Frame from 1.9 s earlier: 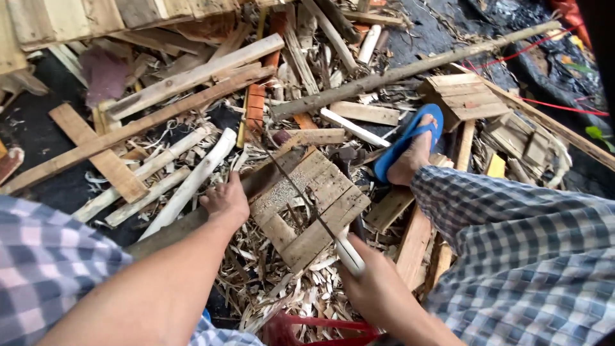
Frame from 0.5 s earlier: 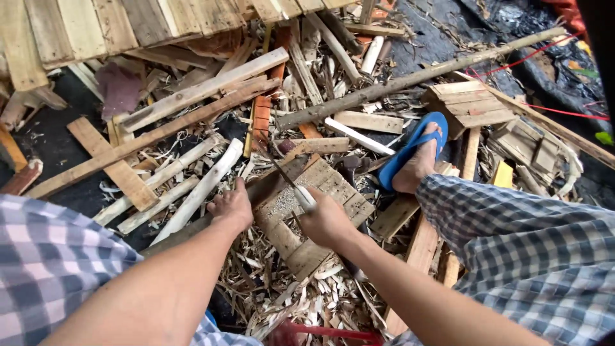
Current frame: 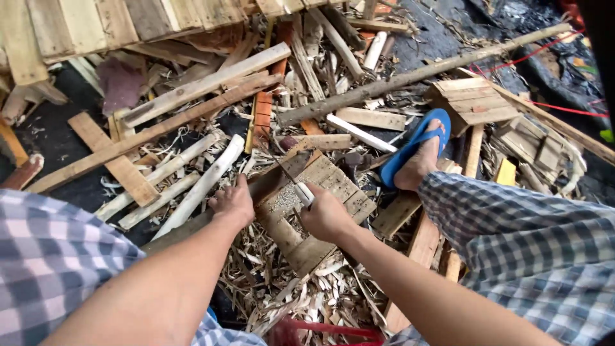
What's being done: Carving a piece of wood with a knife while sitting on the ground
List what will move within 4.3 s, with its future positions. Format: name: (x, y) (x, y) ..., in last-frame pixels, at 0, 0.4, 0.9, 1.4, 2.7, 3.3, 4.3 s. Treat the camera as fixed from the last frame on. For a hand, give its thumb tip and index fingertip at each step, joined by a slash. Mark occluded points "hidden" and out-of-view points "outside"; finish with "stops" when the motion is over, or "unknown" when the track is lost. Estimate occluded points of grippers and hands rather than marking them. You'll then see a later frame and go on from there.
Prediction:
hand saw with white and black handle: (296, 183) (309, 204) (312, 211) (313, 212) (299, 195) (311, 214) (296, 191)
right hand: (305, 219)/(300, 203) (327, 241)/(315, 214) (328, 250)/(315, 213) (321, 252)/(311, 227) (319, 233)/(307, 205) (330, 256)/(317, 234) (315, 230)/(299, 204)

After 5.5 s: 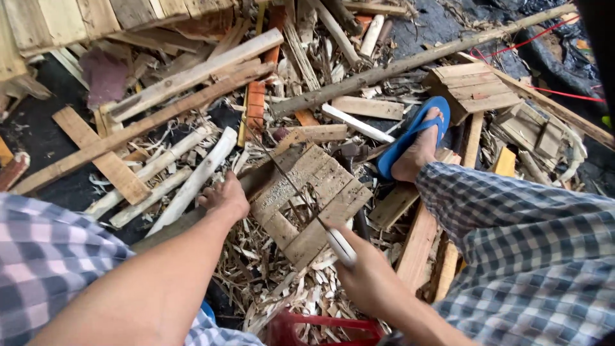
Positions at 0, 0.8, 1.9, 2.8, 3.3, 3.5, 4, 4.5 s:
hand saw with white and black handle: (318, 217) (312, 205) (304, 201) (332, 222) (313, 202) (334, 219) (347, 228) (335, 216)
left hand: (235, 205)/(228, 181) (236, 206)/(242, 182) (238, 207)/(237, 183) (234, 182)/(230, 179) (237, 196)/(225, 170) (233, 196)/(231, 171) (243, 206)/(233, 177) (229, 184)/(230, 192)
right hand: (332, 262)/(317, 226) (339, 245)/(317, 205) (319, 241)/(302, 205) (356, 267)/(335, 226) (336, 244)/(316, 209) (362, 263)/(338, 223) (374, 276)/(351, 234) (360, 259)/(335, 223)

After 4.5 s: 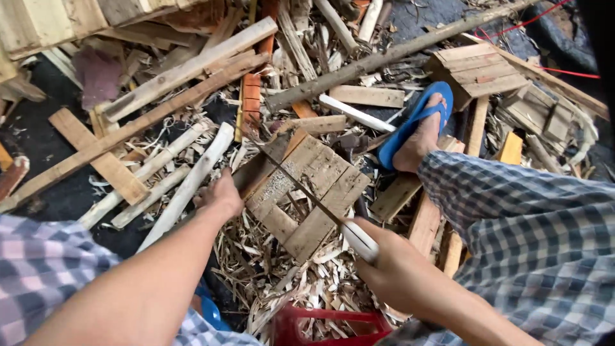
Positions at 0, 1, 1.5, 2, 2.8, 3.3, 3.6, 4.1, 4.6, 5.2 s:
hand saw with white and black handle: (332, 215) (292, 176) (290, 175) (304, 182) (322, 195) (298, 170) (325, 198) (314, 187) (349, 220) (330, 195)
thick dark wooden stick: (193, 215) (221, 204) (225, 205) (221, 203) (214, 195) (228, 199) (222, 196) (214, 195) (222, 196) (214, 191)
left hand: (228, 183)/(230, 190) (248, 209)/(239, 183) (253, 212)/(247, 191) (246, 204)/(239, 180) (229, 179)/(235, 180) (257, 202)/(247, 179) (250, 207)/(241, 180) (240, 201)/(232, 180) (232, 201)/(229, 190) (235, 195)/(232, 178)
right hand: (358, 259)/(332, 222) (315, 214)/(298, 193) (307, 208)/(300, 198) (324, 215)/(305, 186) (355, 238)/(329, 218) (319, 205)/(304, 176) (349, 240)/(326, 203) (337, 224)/(314, 199) (382, 266)/(348, 219) (357, 243)/(332, 214)

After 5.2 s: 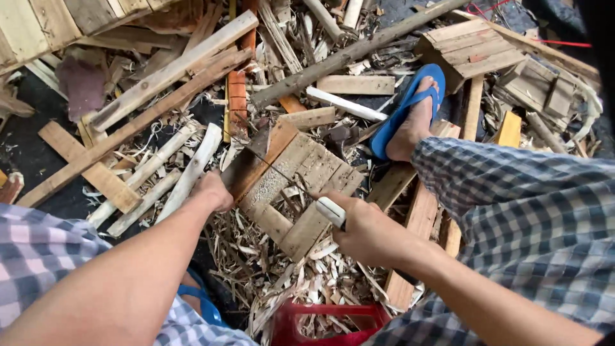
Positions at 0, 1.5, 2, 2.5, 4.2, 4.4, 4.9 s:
hand saw with white and black handle: (307, 191) (309, 209) (299, 209) (285, 198) (266, 195) (295, 230) (297, 229)
thick dark wooden stick: (203, 197) (218, 210) (194, 202) (192, 221) (191, 224) (186, 227) (184, 228)
left hand: (224, 200)/(221, 183) (202, 238)/(208, 217) (171, 220)/(191, 186) (226, 215)/(217, 179) (221, 187)/(228, 204) (217, 194)/(220, 201) (210, 187)/(220, 203)
right hand: (334, 236)/(310, 210) (343, 257)/(334, 247) (327, 257)/(313, 238) (306, 243)/(302, 229) (281, 234)/(273, 213) (318, 272)/(296, 235) (315, 268)/(296, 229)

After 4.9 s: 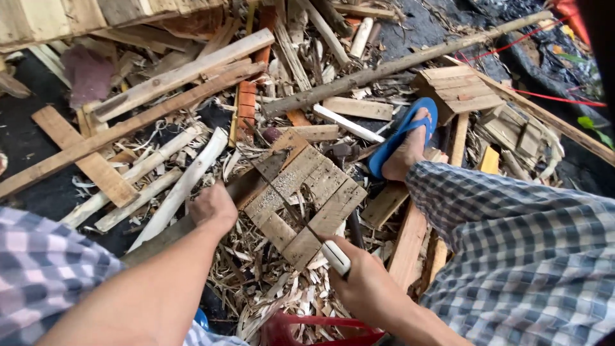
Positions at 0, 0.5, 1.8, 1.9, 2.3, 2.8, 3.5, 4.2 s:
hand saw with white and black handle: (313, 233) (310, 237) (286, 208) (277, 194) (307, 223) (315, 234) (310, 227) (283, 188)
thick dark wooden stick: (187, 224) (188, 229) (186, 232) (190, 230) (189, 230) (180, 227) (196, 211) (207, 208)
left hand: (217, 185)/(227, 201) (220, 198)/(226, 202) (215, 191)/(225, 213) (220, 195)/(228, 209) (221, 204)/(227, 201) (208, 197)/(215, 205) (214, 201)/(218, 193) (229, 212)/(228, 197)
right hand: (331, 272)/(311, 232) (322, 271)/(306, 243) (308, 244)/(290, 213) (292, 226)/(278, 201) (314, 257)/(302, 227) (334, 272)/(315, 239) (332, 261)/(313, 226) (295, 220)/(285, 201)

